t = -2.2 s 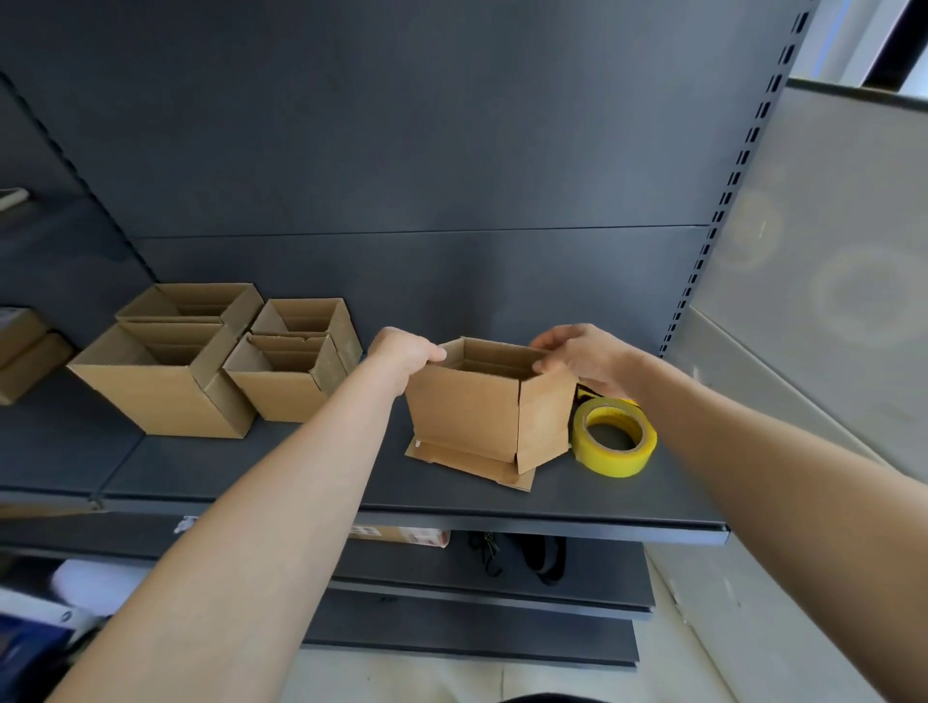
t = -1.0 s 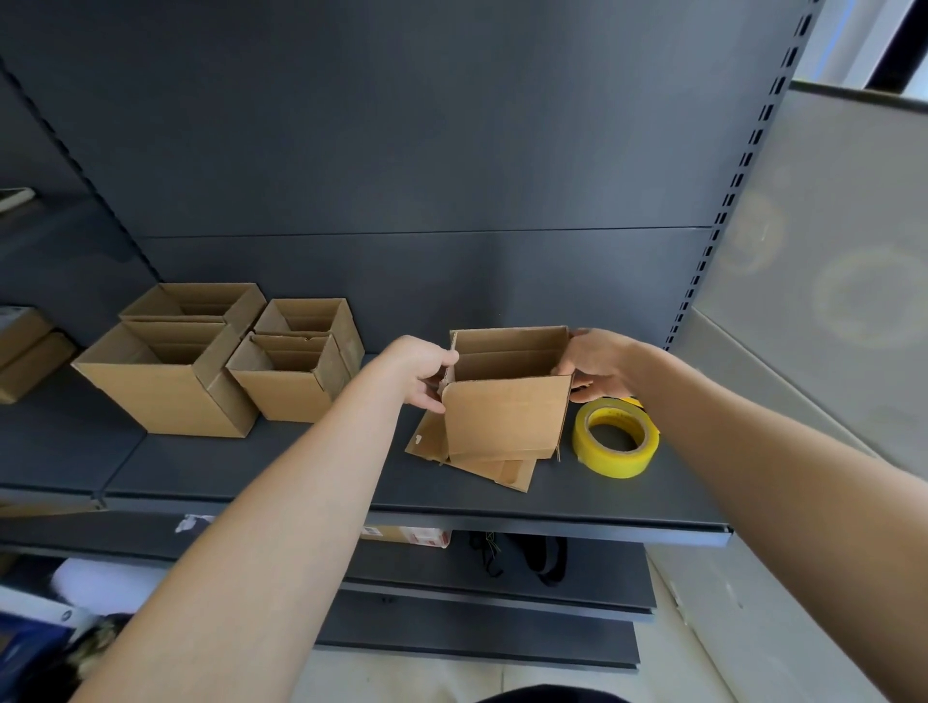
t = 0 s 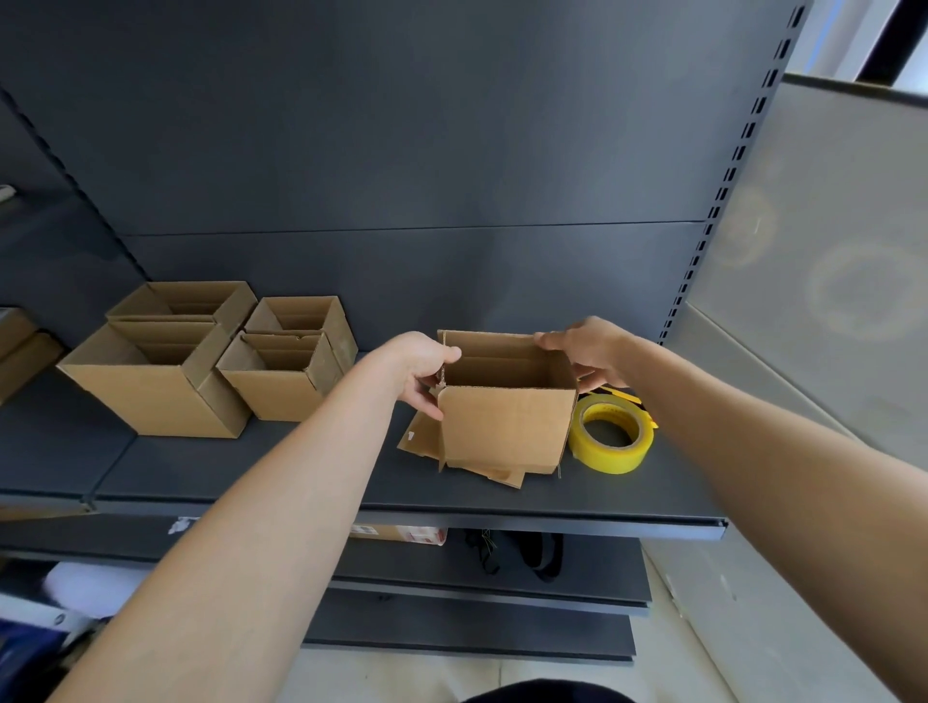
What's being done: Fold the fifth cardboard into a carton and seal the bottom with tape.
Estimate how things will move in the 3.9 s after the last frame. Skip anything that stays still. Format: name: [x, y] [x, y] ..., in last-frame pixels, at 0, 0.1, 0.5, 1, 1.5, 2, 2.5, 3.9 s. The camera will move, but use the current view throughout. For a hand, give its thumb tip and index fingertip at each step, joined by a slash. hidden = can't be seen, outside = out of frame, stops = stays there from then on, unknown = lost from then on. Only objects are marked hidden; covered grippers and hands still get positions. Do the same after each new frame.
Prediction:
left hand: [465, 361]/[444, 360] [468, 368]/[448, 360] [449, 356]/[445, 362] [476, 390]/[440, 364] [454, 362]/[465, 362] [464, 370]/[461, 364] [454, 383]/[459, 348] [494, 385]/[476, 354]
right hand: [535, 338]/[547, 347] [531, 335]/[545, 355] [539, 331]/[555, 356] [517, 338]/[542, 361] [538, 331]/[561, 355] [538, 324]/[556, 358] [569, 357]/[541, 349] [557, 375]/[546, 353]

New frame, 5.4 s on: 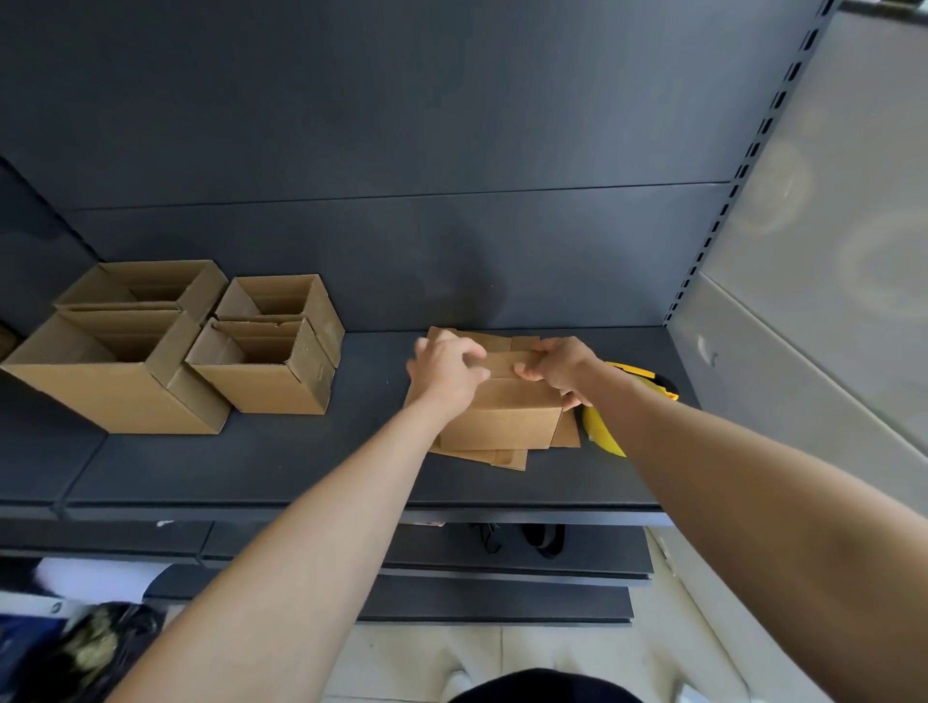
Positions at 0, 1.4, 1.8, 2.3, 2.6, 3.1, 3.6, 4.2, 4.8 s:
small brown cardboard carton: [502, 394] [493, 418] [493, 418] [493, 418] [493, 418] [493, 418] [483, 412] [469, 415] [474, 412]
yellow tape roll: [612, 426] [536, 358] [513, 357] [511, 348] [520, 345] [541, 358] [500, 350] [474, 358] [480, 357]
left hand: [481, 366]/[481, 351] [480, 324]/[492, 350] [466, 346]/[464, 349] [458, 346]/[462, 345] [452, 355]/[464, 347] [471, 342]/[467, 352] [422, 364]/[420, 360] [425, 399]/[433, 395] [495, 409]/[475, 372]
right hand: [512, 367]/[528, 346] [511, 323]/[540, 335] [480, 329]/[501, 335] [473, 308]/[510, 327] [493, 313]/[520, 323] [476, 336]/[519, 335] [446, 337]/[478, 330] [408, 340]/[447, 324] [426, 321]/[456, 329]

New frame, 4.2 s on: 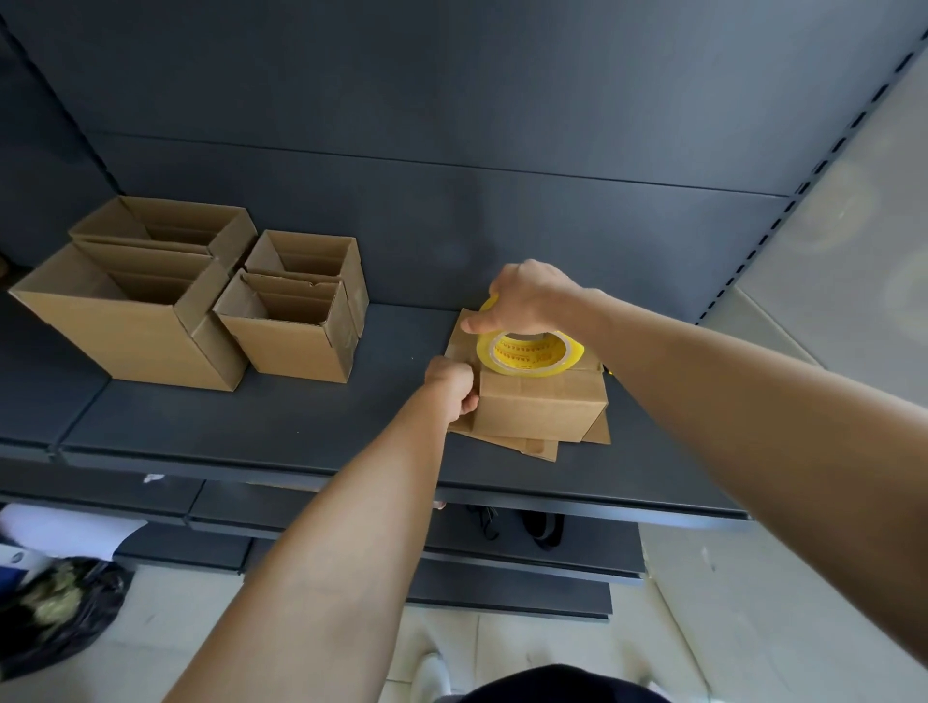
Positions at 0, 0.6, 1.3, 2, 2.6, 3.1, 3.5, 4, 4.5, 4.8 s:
small brown cardboard carton: [538, 394] [547, 392] [561, 390] [570, 387] [575, 388] [562, 382] [566, 381] [560, 384] [560, 378] [557, 377]
yellow tape roll: [529, 341] [536, 340] [603, 339] [686, 363] [674, 396] [655, 401] [647, 416] [637, 433] [619, 451] [612, 468]
left hand: [461, 378]/[470, 375] [542, 394]/[513, 357] [536, 386]/[500, 329] [536, 386]/[508, 331] [538, 387]/[511, 328] [511, 334]/[491, 317] [591, 355]/[535, 332] [612, 386]/[532, 325] [589, 391]/[548, 316] [586, 385]/[570, 333]
right hand: [464, 314]/[499, 304] [482, 298]/[511, 309] [546, 323]/[572, 318] [616, 344]/[663, 328] [608, 377]/[651, 371] [601, 372]/[636, 377] [600, 375]/[632, 377] [600, 410]/[619, 407] [604, 432]/[603, 434] [583, 425]/[591, 443]

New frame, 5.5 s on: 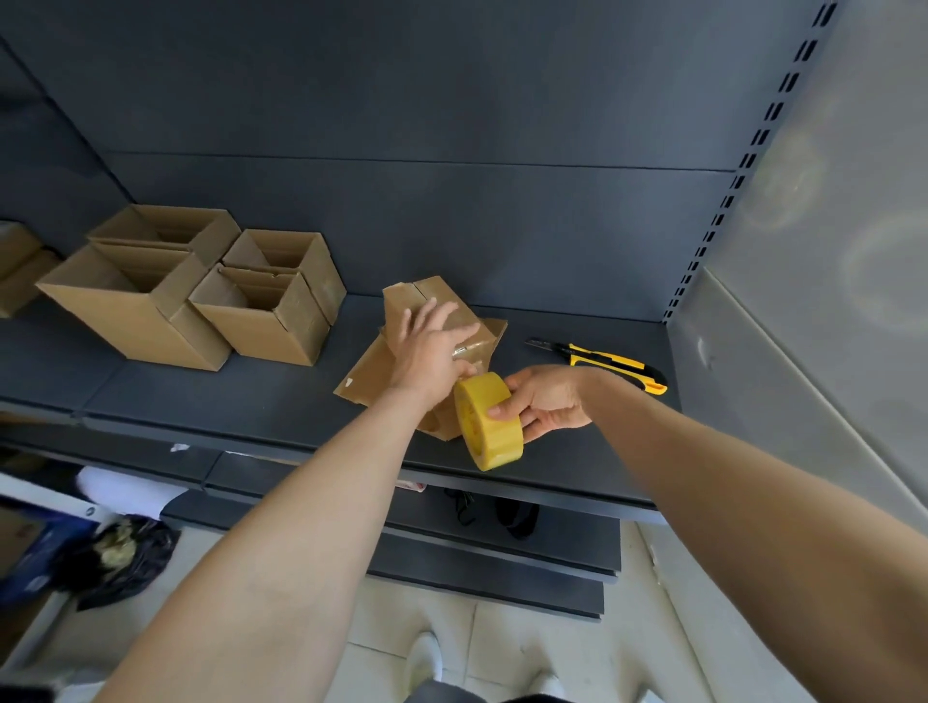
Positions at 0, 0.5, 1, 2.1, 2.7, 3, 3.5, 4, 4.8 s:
small brown cardboard carton: [439, 345] [405, 309] [405, 309] [405, 309] [405, 309] [405, 309] [409, 307] [374, 306] [363, 293]
yellow tape roll: [487, 420] [475, 394] [459, 392] [442, 402] [427, 402] [410, 397] [419, 411] [387, 423] [522, 378]
yellow and black utility knife: [603, 364] [603, 364] [589, 346] [509, 338] [509, 331] [543, 355] [574, 354] stops
left hand: [475, 358]/[474, 315] [446, 356]/[435, 378] [447, 355]/[437, 366] [429, 351]/[403, 379] [429, 353]/[407, 376] [413, 349]/[399, 366] [430, 356]/[409, 369] [397, 367]/[387, 377] [526, 344]/[528, 341]
right hand: [488, 421]/[478, 412] [473, 399]/[466, 389] [584, 371]/[584, 344] [510, 353]/[482, 329] [520, 359]/[485, 330] [544, 371]/[529, 342] [454, 337]/[424, 310] [443, 325]/[415, 307] [544, 342]/[537, 355]

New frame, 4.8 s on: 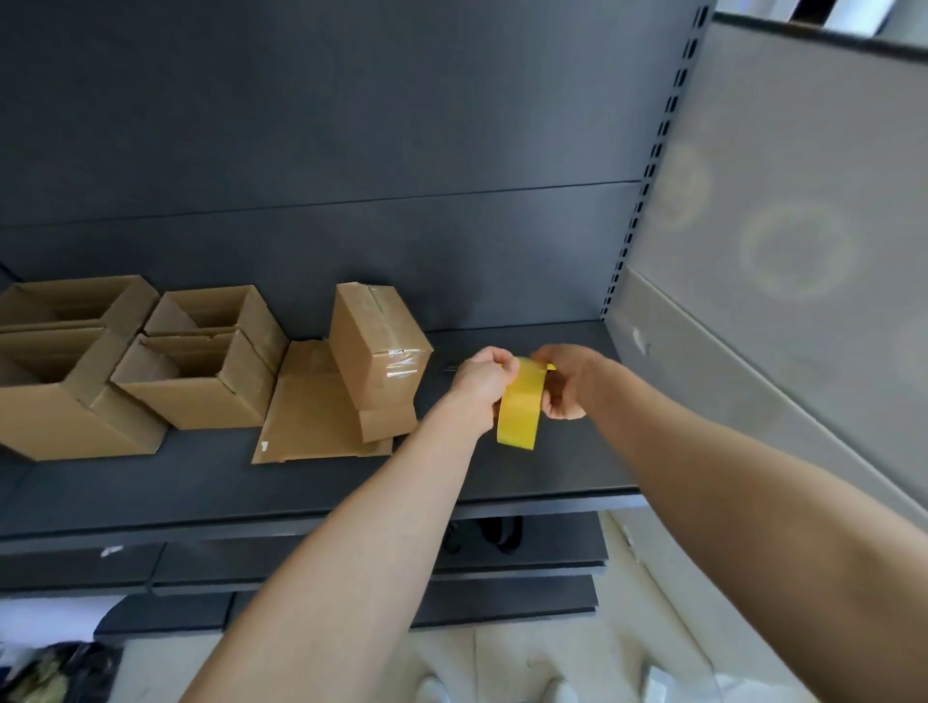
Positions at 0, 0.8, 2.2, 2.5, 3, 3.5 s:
small brown cardboard carton: [378, 355] [378, 355] [348, 324] [329, 338] [392, 333] [468, 358]
yellow tape roll: [522, 403] [595, 418] [544, 419] stops
left hand: [515, 367]/[518, 365] [526, 369]/[506, 369] [392, 348]/[376, 333] [370, 336]/[364, 373] [408, 321]/[406, 352] [415, 350]/[412, 317]
right hand: [530, 363]/[526, 377] [574, 388]/[591, 395] [407, 300]/[424, 277] [392, 304]/[409, 300] [446, 251]/[473, 291] [533, 270]/[529, 318]

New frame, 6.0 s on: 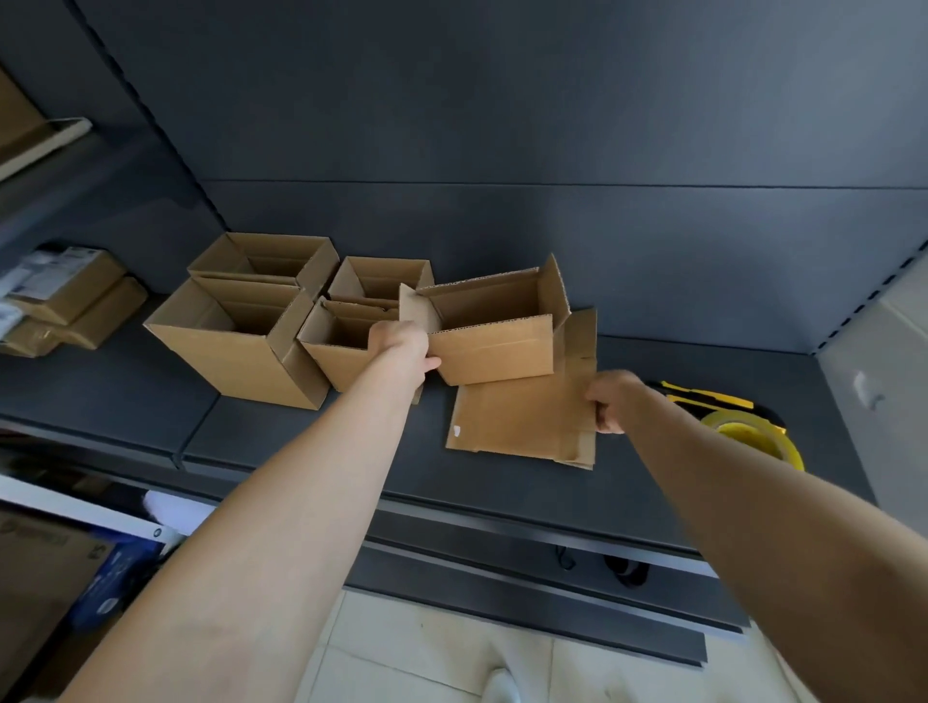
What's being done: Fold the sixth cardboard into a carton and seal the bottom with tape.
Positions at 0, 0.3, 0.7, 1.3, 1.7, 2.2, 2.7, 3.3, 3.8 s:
small brown cardboard carton: [487, 326] [485, 328] [491, 309] [506, 314] [562, 354] stops
brown cardboard carton with small white sticker: [528, 400] [626, 393] [672, 375] [680, 390] [665, 381] [664, 420] [640, 430] [611, 433] [602, 424]
left hand: [421, 311]/[396, 324] [427, 309]/[410, 324] [420, 284]/[421, 291] [494, 313]/[496, 309] [613, 311]/[563, 271] [563, 367]/[546, 329] [574, 359]/[552, 354] [558, 370]/[521, 358] [577, 363]/[536, 350]
right hand: [592, 396]/[580, 392] [683, 354]/[678, 364] [755, 330]/[754, 341] [771, 341]/[768, 347] [734, 305]/[706, 303] [743, 322]/[763, 334] [673, 353]/[709, 357] [654, 371]/[672, 348] [667, 317]/[678, 335]

